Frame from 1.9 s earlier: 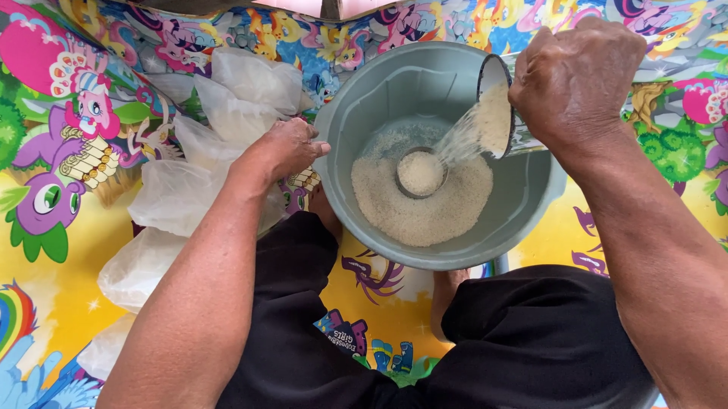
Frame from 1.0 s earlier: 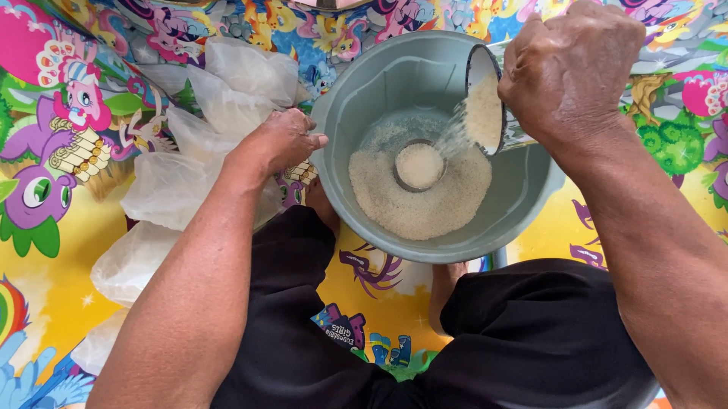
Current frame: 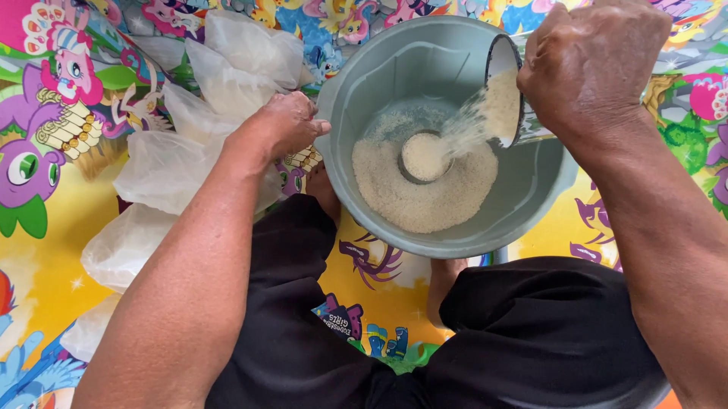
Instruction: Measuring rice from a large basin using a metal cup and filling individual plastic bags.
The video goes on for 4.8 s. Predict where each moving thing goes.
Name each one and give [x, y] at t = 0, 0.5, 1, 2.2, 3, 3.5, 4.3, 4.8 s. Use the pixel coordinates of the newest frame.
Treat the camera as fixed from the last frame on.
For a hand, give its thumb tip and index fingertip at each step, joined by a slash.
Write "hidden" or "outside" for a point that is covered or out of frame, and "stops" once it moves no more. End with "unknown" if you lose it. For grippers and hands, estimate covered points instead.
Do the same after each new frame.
green and white enamel mug: [518, 93] [514, 94] [507, 95] [512, 100] [506, 98] [502, 100] [488, 107] [493, 125]
right hand: [557, 25]/[555, 55] [552, 26]/[550, 57] [539, 22]/[541, 59] [541, 33]/[540, 57] [525, 41]/[528, 63] [523, 46]/[524, 61] [511, 46]/[515, 58] [504, 46]/[552, 75]

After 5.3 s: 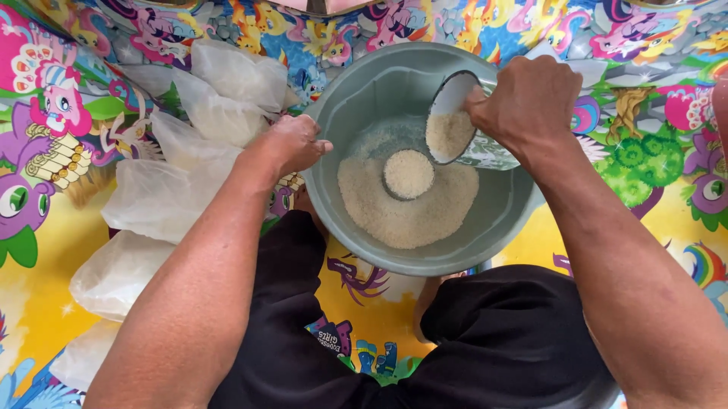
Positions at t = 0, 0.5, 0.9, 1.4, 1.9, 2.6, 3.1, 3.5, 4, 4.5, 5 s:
green and white enamel mug: [469, 125] [475, 109] [459, 123] [468, 135] [463, 174] [471, 161] stops
gray leveling pipe: [491, 264] [491, 264] [491, 264] [491, 264] [491, 264] [491, 264] [491, 264] [506, 268] [541, 160] [435, 171] [436, 173]
left hand: [323, 147]/[311, 145] [325, 143]/[313, 140] [330, 142]/[319, 137] [330, 146]/[313, 149] [328, 144]/[317, 143] [328, 148]/[318, 146] [305, 153]/[296, 152] [317, 149]/[307, 146] [332, 148]/[321, 142] stops
right hand: [477, 85]/[521, 94] [507, 97]/[518, 111] [489, 107]/[488, 124] [489, 136]/[493, 147] [483, 175]/[486, 184] [569, 226]/[558, 223] [489, 289]/[506, 279] [504, 343]/[517, 343] [495, 205]/[503, 203] [423, 195]/[433, 203] [428, 193]/[437, 203]

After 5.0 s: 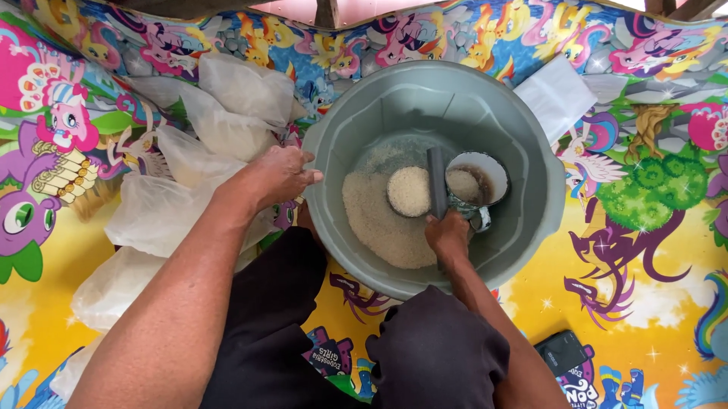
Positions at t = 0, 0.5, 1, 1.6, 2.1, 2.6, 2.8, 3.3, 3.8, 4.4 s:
gray leveling pipe: [438, 198] [432, 197] [425, 197] [417, 196] [411, 197] [404, 200] [396, 203] [467, 185] [542, 283] [525, 283]
left hand: [319, 174]/[314, 163] [315, 177]/[307, 167] [314, 179]/[306, 168] [314, 177]/[305, 168] [317, 177]/[307, 167] [318, 175]/[309, 166] [320, 175]/[309, 165] [346, 169]/[334, 160] [320, 158]/[315, 147] [298, 160]/[292, 169]
right hand: [431, 212]/[441, 222] [424, 216]/[438, 223] [422, 218]/[431, 223] [416, 218]/[427, 221] [417, 220]/[424, 222] [413, 226]/[420, 225] [409, 228]/[415, 226] [453, 212]/[468, 210] [526, 295]/[523, 301] [511, 302]/[519, 302]

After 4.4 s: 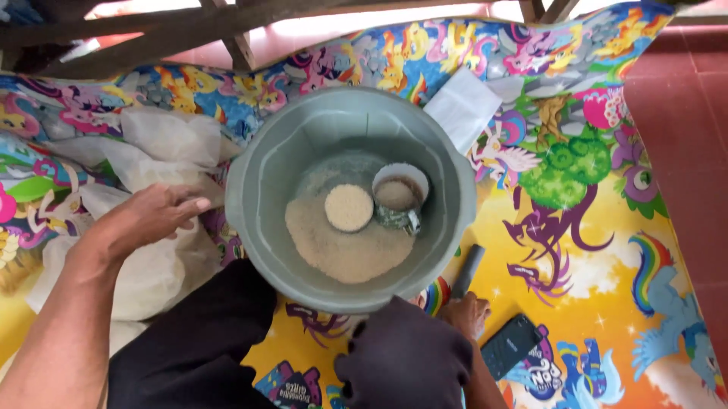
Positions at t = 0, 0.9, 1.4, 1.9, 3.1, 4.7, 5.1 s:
gray leveling pipe: [465, 278] hidden hidden hidden [448, 278] stops
clear plastic bag: hidden hidden hidden [453, 116] [338, 264] [260, 185] [243, 196]
clear plastic bag: hidden hidden hidden [439, 42] [410, 255] [502, 118] [477, 132]
left hand: [201, 205]/[200, 215] [190, 221]/[190, 219] [200, 219]/[200, 209] [213, 214]/[217, 203] [364, 212]/[364, 213] [223, 135]/[221, 159] [195, 150]/[193, 176]
right hand: [455, 299]/[463, 297] [417, 161]/[417, 156] [438, 157]/[439, 159] [475, 113]/[472, 116] [441, 195]/[438, 190] [552, 171]/[547, 171] [481, 206]/[489, 209]

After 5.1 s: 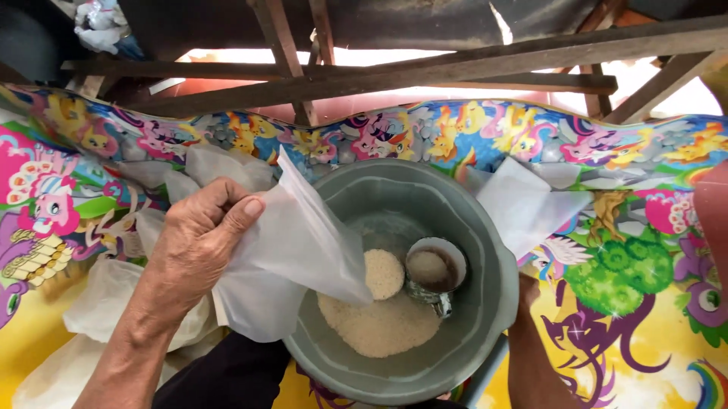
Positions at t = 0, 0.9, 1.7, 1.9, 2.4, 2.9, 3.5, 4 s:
clear plastic bag: [293, 256] [325, 344] [375, 276] [410, 261] [440, 242] [332, 267] [264, 313] [290, 340]
left hand: [260, 206]/[253, 229] [234, 273]/[225, 284] [239, 281]/[238, 278] [236, 254]/[246, 242] [297, 253]/[296, 260] [315, 215]/[293, 259] [302, 222]/[274, 275] [304, 251]/[260, 303]
right hand: [534, 282]/[543, 287] [418, 264]/[408, 230] [496, 200]/[499, 193] [557, 182]/[549, 200] [578, 172]/[579, 173] [310, 282]/[314, 246] [310, 263]/[316, 258] [321, 268]/[325, 285]

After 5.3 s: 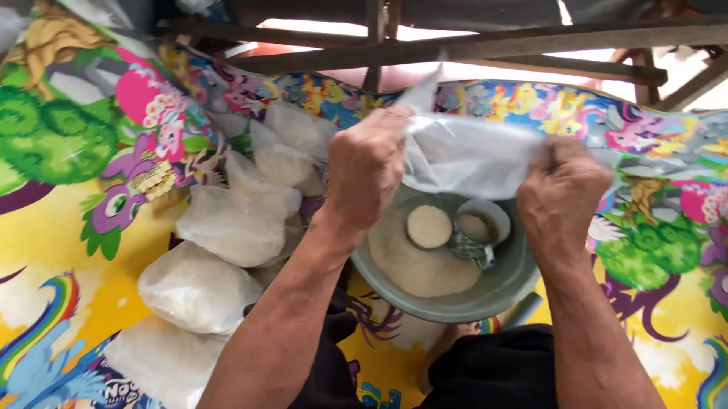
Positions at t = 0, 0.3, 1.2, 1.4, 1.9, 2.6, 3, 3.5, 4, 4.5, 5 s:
metal measuring cup: [429, 227] [429, 227] [429, 227] [429, 227] [429, 227] [429, 227] [421, 230] [422, 222] [426, 221] [458, 301] [454, 296]
clear plastic bag: [461, 148] [449, 123] [434, 145] [451, 159] [483, 189] [451, 174] [451, 170] [451, 173] [452, 166] [457, 214] [435, 209]
left hand: [395, 136]/[410, 112] [397, 143]/[394, 122] [384, 207]/[378, 205] [396, 197]/[399, 190] [418, 202]/[421, 205] [394, 207]/[405, 212] [390, 217]/[402, 225] [395, 207]/[404, 216] [397, 202]/[394, 206] [413, 252]/[435, 248] [414, 266]/[432, 259]
right hand: [543, 163]/[536, 144] [517, 172]/[512, 170] [463, 199]/[460, 211] [449, 207]/[447, 218] [446, 234]/[444, 233] [452, 223]/[449, 213] [442, 240]/[434, 245] [410, 239]/[423, 230] [416, 231]/[430, 242] [462, 308]/[475, 294] [465, 292]/[478, 270]

